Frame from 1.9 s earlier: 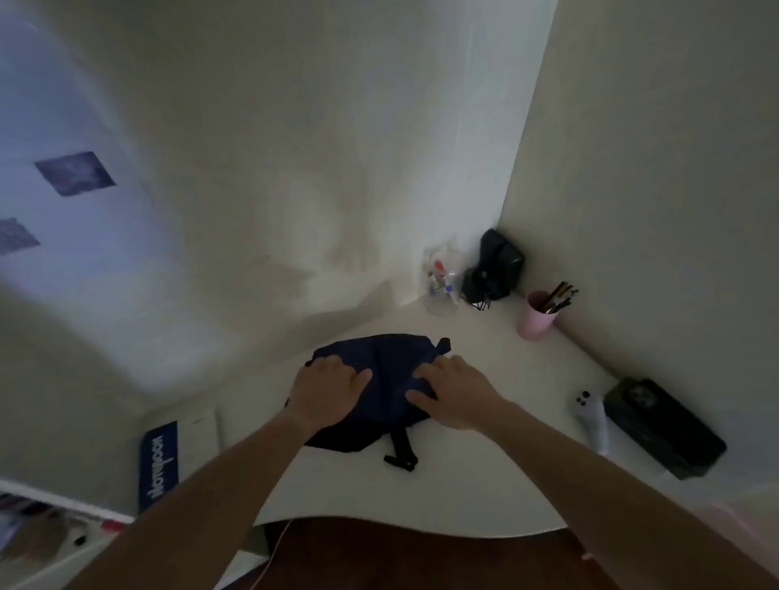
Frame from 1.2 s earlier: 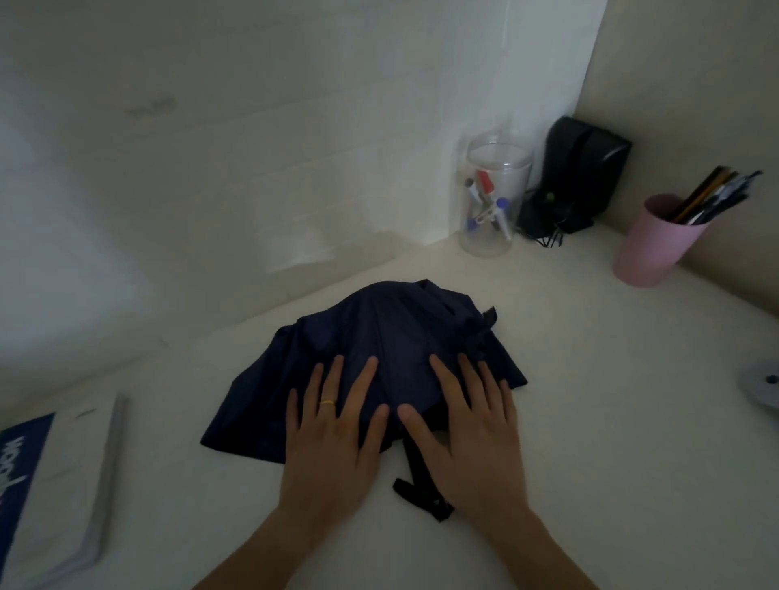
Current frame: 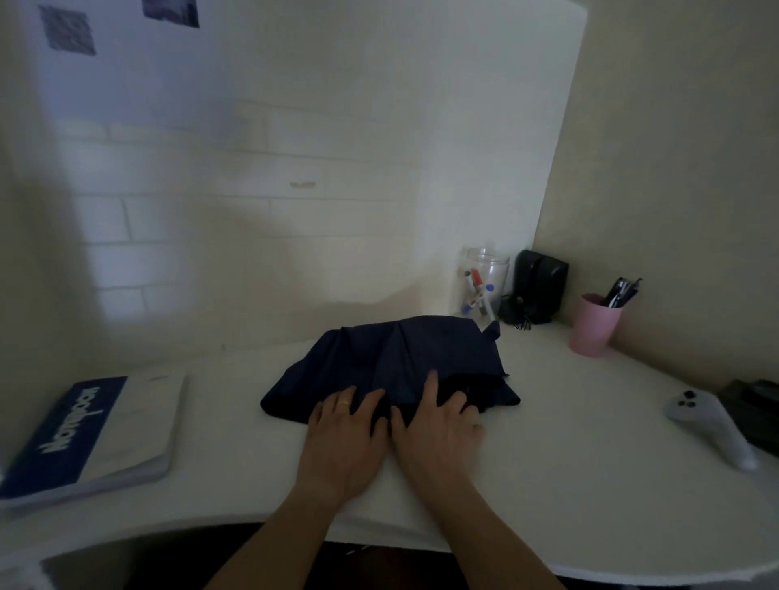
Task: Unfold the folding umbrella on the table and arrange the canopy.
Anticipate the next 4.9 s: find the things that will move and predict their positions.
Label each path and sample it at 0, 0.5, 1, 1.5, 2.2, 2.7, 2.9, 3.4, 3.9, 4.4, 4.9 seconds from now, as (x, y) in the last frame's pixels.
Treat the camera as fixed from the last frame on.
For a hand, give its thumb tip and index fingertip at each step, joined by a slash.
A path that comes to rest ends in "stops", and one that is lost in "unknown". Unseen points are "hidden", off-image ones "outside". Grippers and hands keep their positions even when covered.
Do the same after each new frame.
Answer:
navy folding umbrella: (392, 365) (434, 324) (468, 242) (498, 230) (533, 208) (485, 294) (457, 352) (440, 385) (428, 397) (445, 323) (436, 273)
left hand: (384, 414)/(379, 385) (365, 399)/(341, 350) (377, 326)/(358, 300) (434, 293)/(405, 254) (429, 159)/(435, 167) (457, 291)/(453, 343) (439, 346)/(447, 386) (414, 425)/(420, 436) (362, 383)/(368, 419) (414, 329)/(421, 361) (476, 321)/(509, 353)
right hand: (396, 402)/(439, 362) (460, 369)/(494, 337) (488, 294)/(502, 274) (504, 292)/(523, 256) (560, 354)/(541, 282) (544, 382)/(528, 328) (523, 404)/(507, 348) (515, 413)/(513, 391) (453, 334)/(435, 341) (466, 151)/(467, 155) (528, 31)/(504, 51)

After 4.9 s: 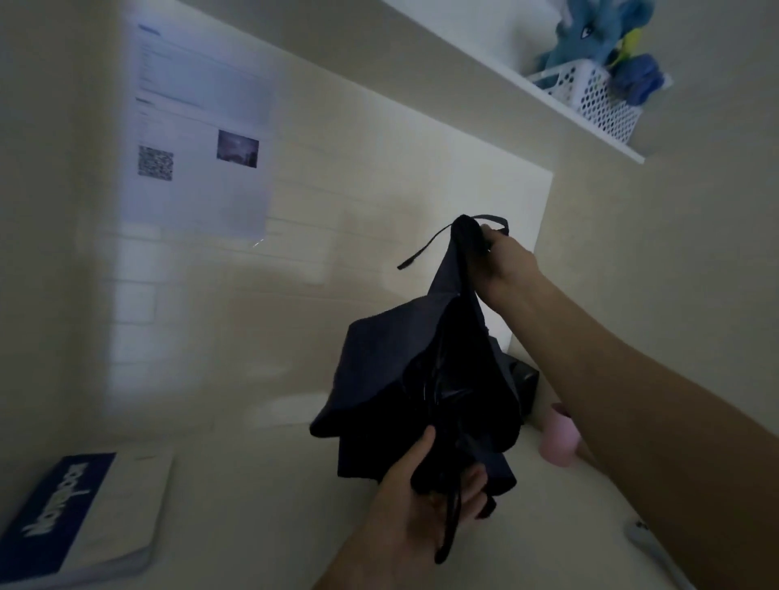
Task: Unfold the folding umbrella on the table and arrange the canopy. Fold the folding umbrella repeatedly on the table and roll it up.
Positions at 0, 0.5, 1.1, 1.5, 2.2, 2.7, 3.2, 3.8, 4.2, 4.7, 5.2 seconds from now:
navy folding umbrella: (424, 383) (407, 359) (426, 463) (413, 519) (423, 526) (404, 496) (412, 506) (401, 506) (401, 507) (406, 520) (408, 527)
left hand: (455, 439)/(482, 469) (364, 385)/(348, 349) (349, 441)/(356, 391) (339, 479)/(330, 449) (397, 559)/(402, 542) (384, 401)/(378, 386) outside/(405, 540) (379, 568)/(367, 471) (361, 492)/(346, 461) (365, 551)/(355, 541) outside
right hand: (503, 220)/(486, 226) (552, 353)/(548, 345) (488, 585)/(482, 580) outside outside outside outside/(416, 568) (425, 467)/(432, 445) (438, 495)/(461, 476) (455, 558)/(451, 536) outside

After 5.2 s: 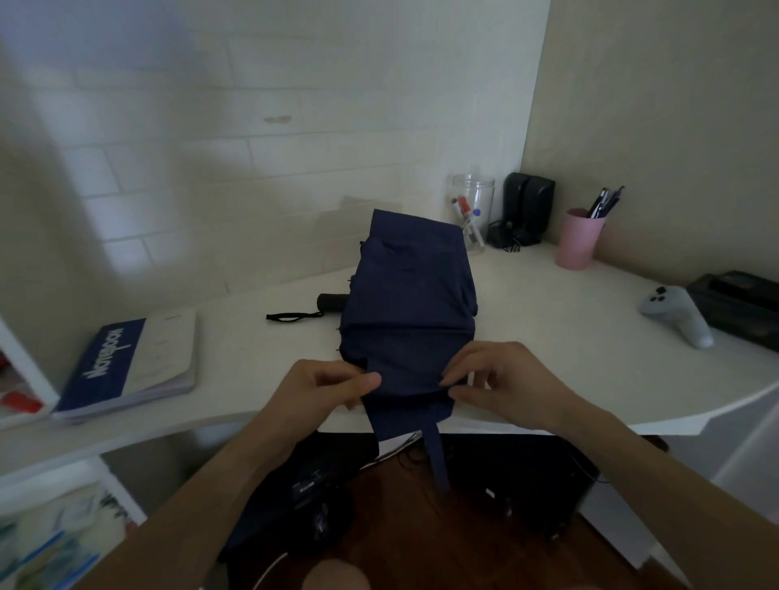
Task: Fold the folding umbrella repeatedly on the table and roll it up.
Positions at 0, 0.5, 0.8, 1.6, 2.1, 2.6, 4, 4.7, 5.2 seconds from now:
left hand: (378, 376)/(374, 397) (404, 378)/(409, 351) (387, 385)/(393, 355) (368, 298)/(374, 296) (355, 349)/(356, 356) (372, 389)/(372, 401) (387, 336)/(392, 326) (380, 320)/(367, 327) (361, 339)/(365, 329)
right hand: (451, 394)/(442, 384) (417, 369)/(404, 338) (428, 367)/(422, 340) (444, 308)/(449, 286) (457, 355)/(461, 325) (439, 360)/(444, 371) (417, 329)/(409, 317) (441, 269)/(465, 258) (428, 270)/(437, 263)

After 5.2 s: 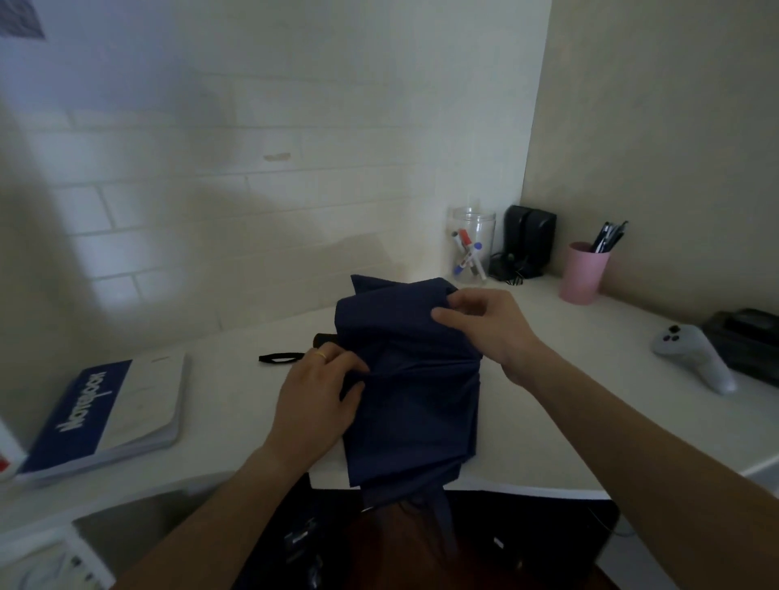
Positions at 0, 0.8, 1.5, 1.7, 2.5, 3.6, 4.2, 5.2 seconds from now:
left hand: (359, 386)/(364, 375) (363, 456)/(368, 449) (376, 444)/(382, 431) (394, 437)/(405, 411) (383, 451)/(397, 419) (386, 459)/(378, 411) (373, 402)/(374, 376) (362, 368)/(357, 371)
right hand: (432, 313)/(441, 306) (472, 426)/(463, 395) (427, 452)/(406, 405) (423, 456)/(403, 410) (439, 306)/(432, 299) (445, 393)/(444, 350) (446, 403)/(437, 346) (452, 407)/(451, 396)

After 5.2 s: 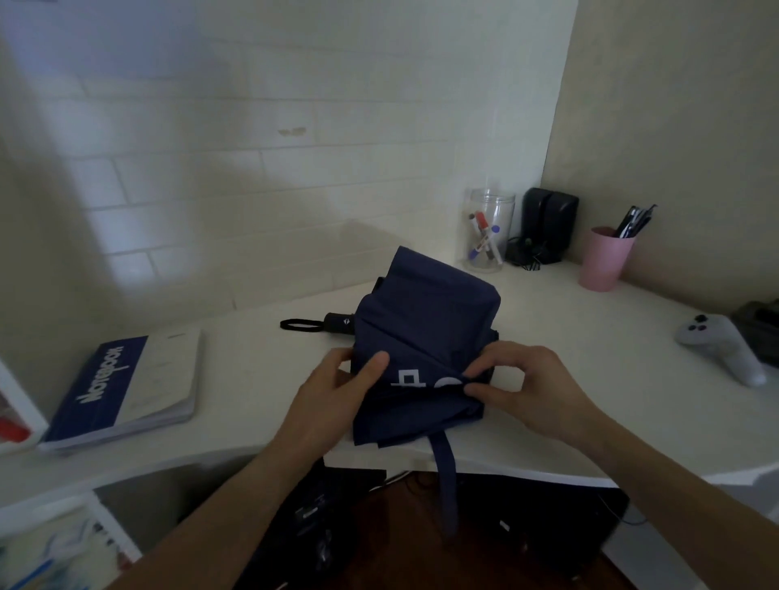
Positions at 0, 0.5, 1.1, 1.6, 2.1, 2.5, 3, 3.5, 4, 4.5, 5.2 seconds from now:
navy folding umbrella: (424, 343) (426, 343) (430, 354) (419, 354) (426, 351) (426, 361) (428, 355) (424, 348) (427, 360) (426, 364) (417, 381)
left hand: (379, 349)/(372, 352) (372, 381)/(373, 393) (371, 415)/(381, 377) (379, 427)/(414, 410) (382, 410)/(390, 387) (360, 430)/(367, 439) (404, 420)/(410, 404) (398, 430)/(432, 404) (391, 432)/(393, 417) (408, 418)/(390, 433) (392, 401)/(401, 402)
right hand: (469, 391)/(469, 380) (478, 370)/(495, 350) (463, 407)/(475, 405) (452, 318)/(432, 305) (450, 420)/(438, 414) (474, 423)/(459, 418) (483, 298)/(499, 283) (448, 292)/(449, 281) (454, 425)/(443, 424) (487, 286)/(497, 285) (461, 384)/(454, 375)

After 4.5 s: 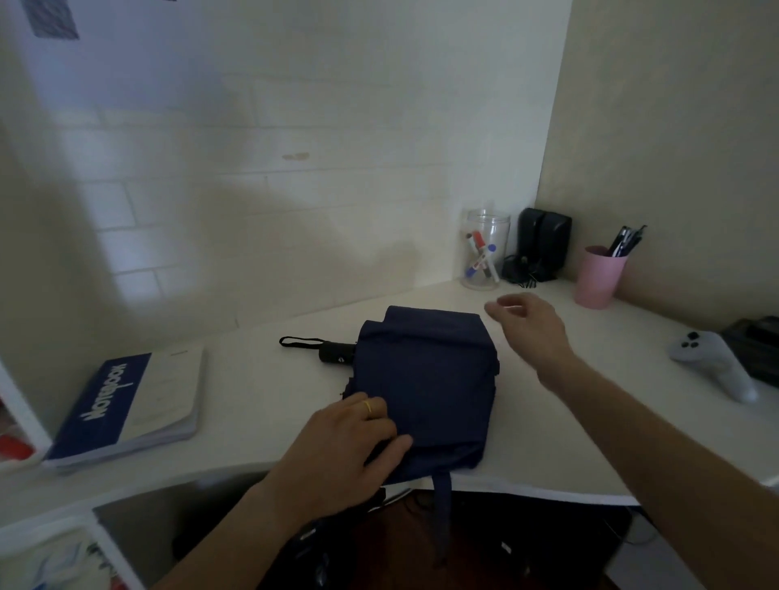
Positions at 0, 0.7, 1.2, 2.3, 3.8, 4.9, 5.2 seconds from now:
navy folding umbrella: (425, 381) (416, 398) (422, 399) (419, 399) (423, 403) (422, 414) (421, 413)
left hand: (407, 435)/(390, 450) (391, 418)/(400, 419) (378, 429)/(381, 400) (382, 432)/(407, 394) (360, 384)/(375, 372) (338, 414)/(376, 377) (368, 417)/(379, 388)
right hand: (484, 305)/(493, 304) (459, 401)/(452, 393) (457, 436)/(455, 436) (436, 389)/(428, 352) (471, 399)/(460, 365) (471, 414)/(468, 391) (478, 426)/(472, 395)

